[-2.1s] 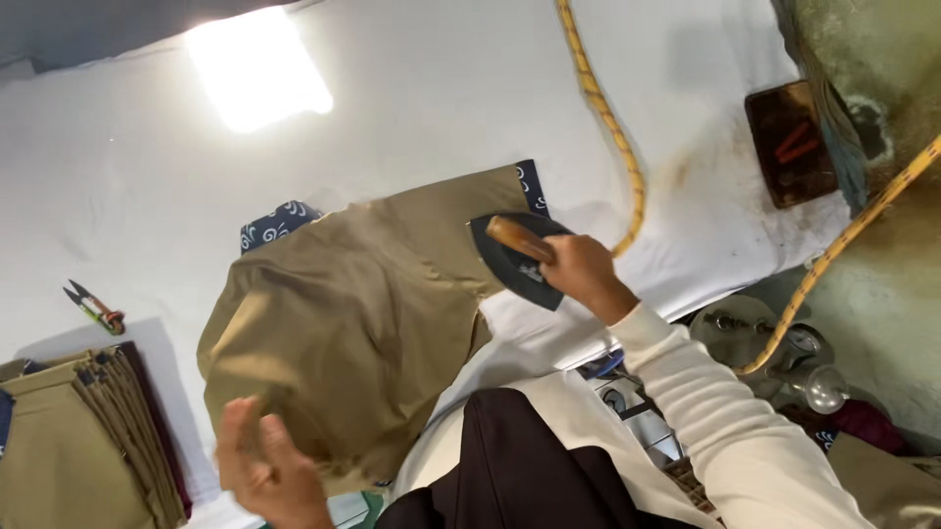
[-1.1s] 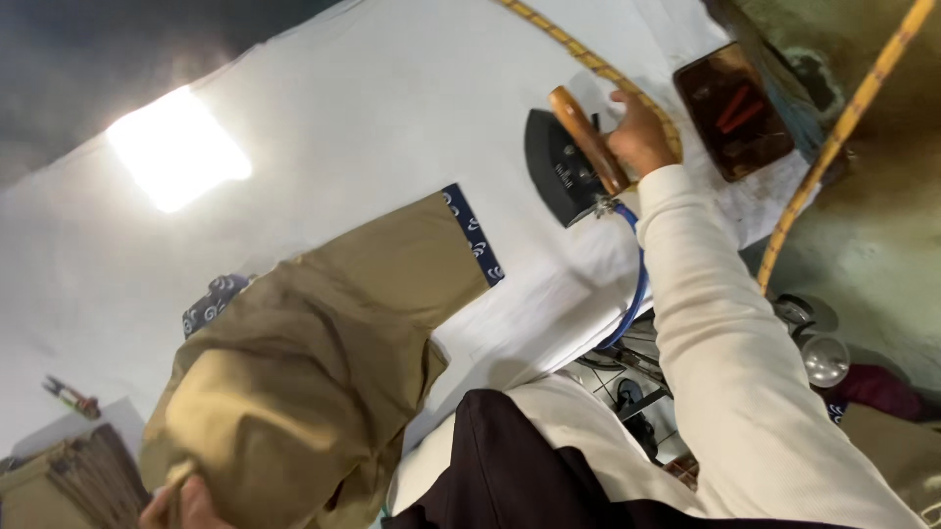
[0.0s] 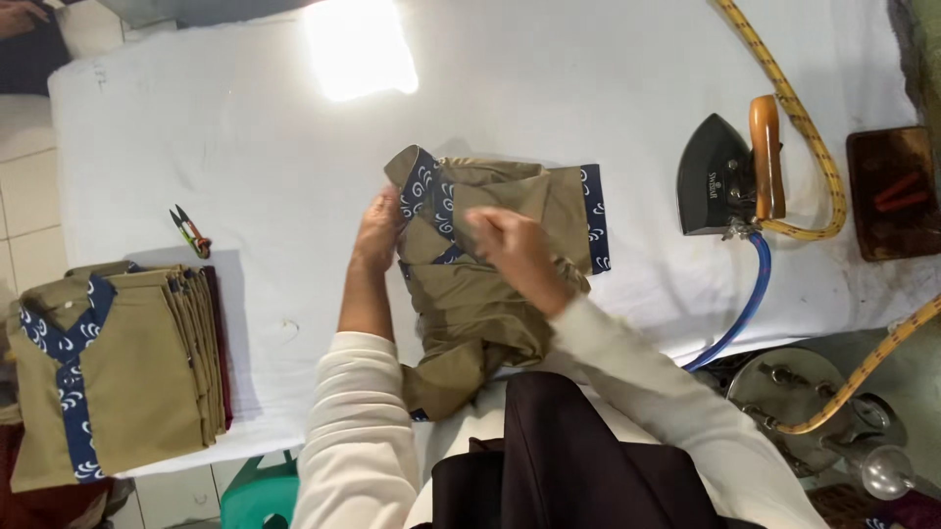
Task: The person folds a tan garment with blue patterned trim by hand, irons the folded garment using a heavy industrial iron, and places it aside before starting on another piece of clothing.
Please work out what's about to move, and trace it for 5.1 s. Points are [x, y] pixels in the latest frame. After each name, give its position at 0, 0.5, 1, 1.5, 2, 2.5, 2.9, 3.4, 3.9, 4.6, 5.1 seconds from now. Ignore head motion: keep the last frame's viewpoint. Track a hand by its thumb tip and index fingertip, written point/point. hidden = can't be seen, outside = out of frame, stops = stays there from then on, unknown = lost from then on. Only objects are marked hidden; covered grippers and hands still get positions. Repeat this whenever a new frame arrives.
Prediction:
tan shirt with blue patterned trim: [478, 279] [405, 258] [341, 312] [367, 298] [370, 279] [348, 269] stops
left hand: [389, 191]/[388, 189] [249, 298]/[246, 288] unknown
right hand: [477, 222]/[472, 216] [612, 142]/[634, 121] [649, 169]/[651, 138] [568, 202]/[582, 200] [567, 168]/[581, 180] [560, 247]/[557, 227] [565, 229]/[569, 224] [558, 189]/[566, 191] [527, 183]/[538, 152] [517, 187]/[549, 147] [683, 190]/[693, 171]

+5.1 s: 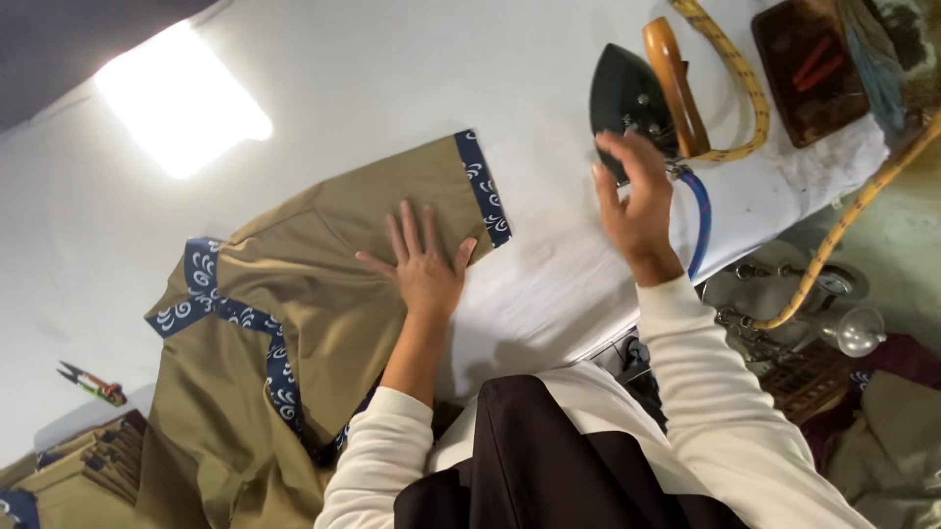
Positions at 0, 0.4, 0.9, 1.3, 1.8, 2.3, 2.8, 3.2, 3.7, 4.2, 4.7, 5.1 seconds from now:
black steam iron with wooden handle: [640, 106] [640, 106] [631, 114] [574, 186] [430, 173] [291, 194] [504, 228] [526, 97] [581, 119] [591, 104] [771, 49] [802, 40]
left hand: [480, 242]/[431, 201] [513, 226]/[493, 184] [479, 352]/[466, 313] [435, 386]/[424, 352] [427, 375]/[406, 341] [434, 369]/[404, 335] [445, 397]/[431, 360] [457, 404]/[448, 367] [469, 388]/[461, 353] [467, 387]/[455, 353] [443, 383]/[434, 353] [469, 381]/[457, 346]
right hand: [595, 163]/[599, 137] [688, 106]/[731, 69] [644, 106]/[647, 100] [594, 198]/[602, 166] [451, 172]/[444, 155] [298, 186]/[287, 175] [524, 227]/[518, 225] [557, 94]/[556, 87] [609, 62]/[638, 43] [637, 61]/[626, 77] [813, 34]/outside [764, 46]/[822, 9]

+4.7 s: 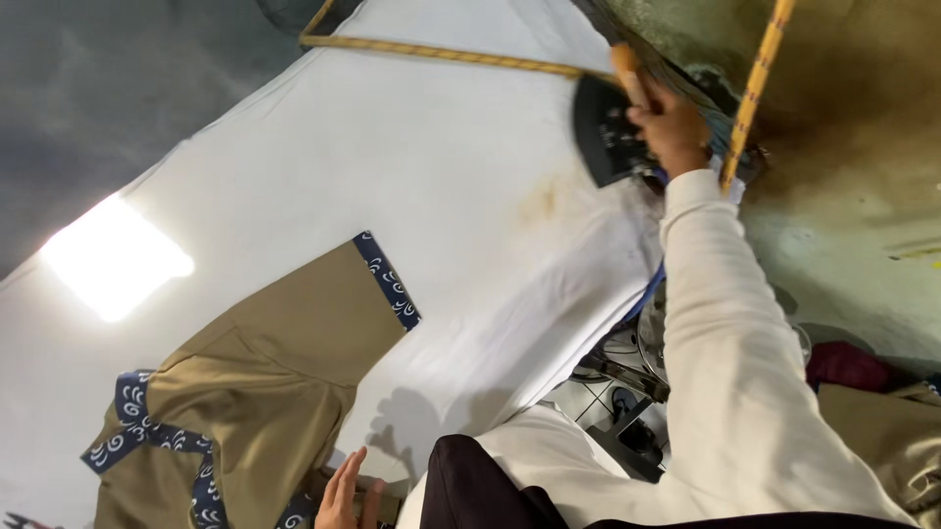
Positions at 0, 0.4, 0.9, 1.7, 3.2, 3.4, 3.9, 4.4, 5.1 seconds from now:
black steam iron with wooden handle: [615, 126] [635, 116] [643, 120] stops
tan shirt with blue patterned trim: [228, 419] [228, 419] [233, 503] [254, 472] [214, 183] [226, 186] [283, 200] [412, 231] [283, 327]
left hand: [377, 479]/[365, 449] [390, 473]/[376, 439] outside/[331, 493] outside/[126, 528] outside unknown
right hand: [625, 118]/[631, 88] [590, 133]/[618, 101] [322, 386]/[328, 383] [237, 313]/[234, 296] unknown

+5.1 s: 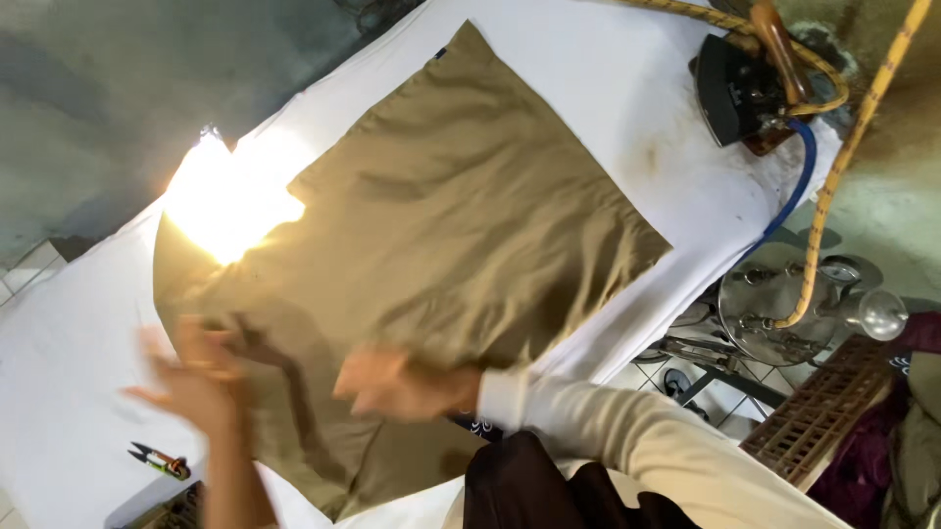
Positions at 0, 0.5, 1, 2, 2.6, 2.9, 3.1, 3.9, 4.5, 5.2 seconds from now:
tan shirt with blue patterned trim: [412, 264] [412, 264] [427, 283] [402, 263] [388, 253] [387, 253] [390, 255] [379, 263] [391, 269] [371, 255]
left hand: [137, 397]/[145, 333] [327, 374]/[284, 359] outside [305, 367]/[260, 364] [311, 345]/[260, 354] [308, 352]/[259, 359] [306, 356]/[257, 362] [306, 355]/[256, 359] [112, 322]/[109, 299] [195, 221]/[210, 222]
right hand: [367, 411]/[347, 406] [533, 233]/[537, 196] [650, 253]/[663, 256] [567, 166]/[564, 166] [572, 142]/[577, 137] [552, 127]/[553, 121] [563, 134]/[570, 122] [493, 56]/[524, 83] [473, 29]/[476, 30] [467, 41]/[472, 37]

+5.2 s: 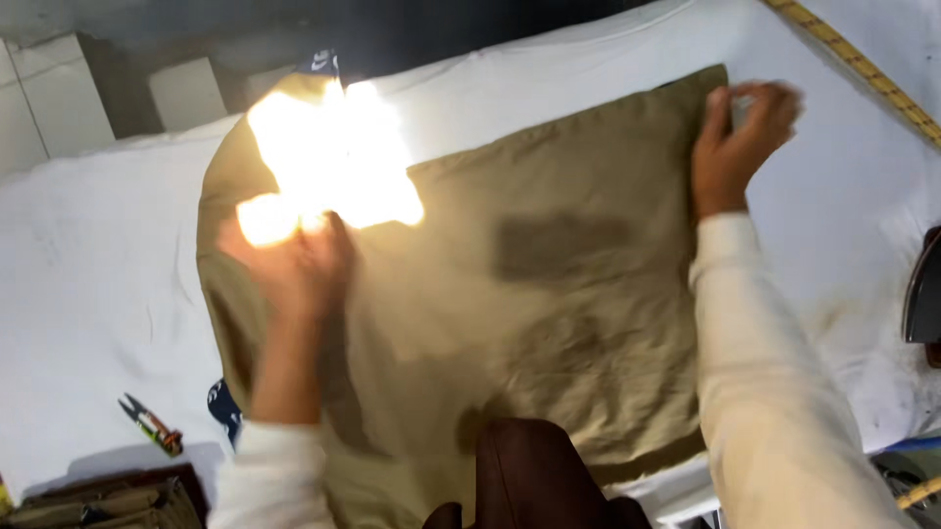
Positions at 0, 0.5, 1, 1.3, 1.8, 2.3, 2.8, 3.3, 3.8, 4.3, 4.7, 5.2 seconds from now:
tan shirt with blue patterned trim: [463, 294] [463, 294] [489, 329] [474, 316] [482, 321] [486, 314] [488, 329] [488, 329] [488, 329] [474, 326] [463, 305] [482, 278]
left hand: [297, 213]/[310, 211] [433, 260]/[401, 236] [201, 283]/[208, 280] [236, 268]/[226, 264] [230, 348]/[242, 343] [254, 359]/[230, 353] [306, 297]/[262, 263] [305, 359]/[256, 335] [221, 459]/[212, 459] [240, 429]/[194, 440] outside [417, 490]/[357, 475]
right hand: [721, 101]/[736, 103] [663, 138]/[683, 90] [323, 289]/[314, 278] [340, 249]/[344, 244] [847, 421]/[862, 406] [661, 279]/[684, 238] [351, 274]/[343, 266] [552, 255]/[551, 253] [868, 459]/[863, 442] [808, 397]/[814, 394] [791, 420]/[788, 421] [743, 367]/[766, 327]

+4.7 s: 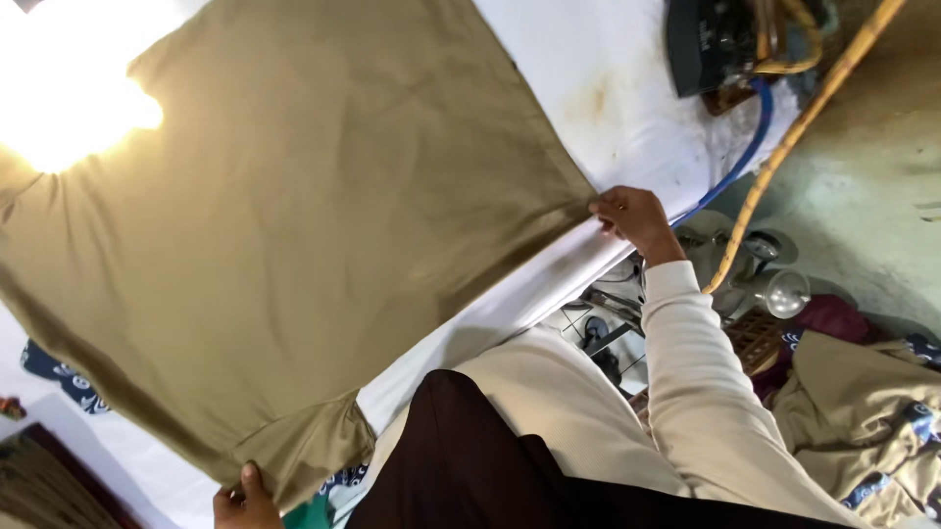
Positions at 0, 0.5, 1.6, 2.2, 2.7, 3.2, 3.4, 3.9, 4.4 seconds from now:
black steam iron with wooden handle: [718, 38] [718, 38] [718, 38] [718, 19] [698, 12] [492, 111] [418, 59] outside [168, 123]
tan shirt with blue patterned trim: [287, 220] [305, 194] [305, 194] [305, 194] [305, 194] [305, 194] [305, 194] [305, 194] [334, 214]
left hand: [251, 464]/[252, 484] [264, 383]/[201, 390] [353, 193]/[304, 159] [372, 186]/[327, 149] [362, 180]/[306, 152] [347, 190]/[301, 156] [340, 178]/[297, 146] [212, 88]/[186, 58] outside
right hand: [590, 208]/[591, 211] [529, 175]/[529, 128] [686, 29]/outside [743, 2]/[743, 11] outside/[734, 6] [506, 99]/[503, 66] [431, 30]/[439, 25] outside [128, 94]/[138, 94]

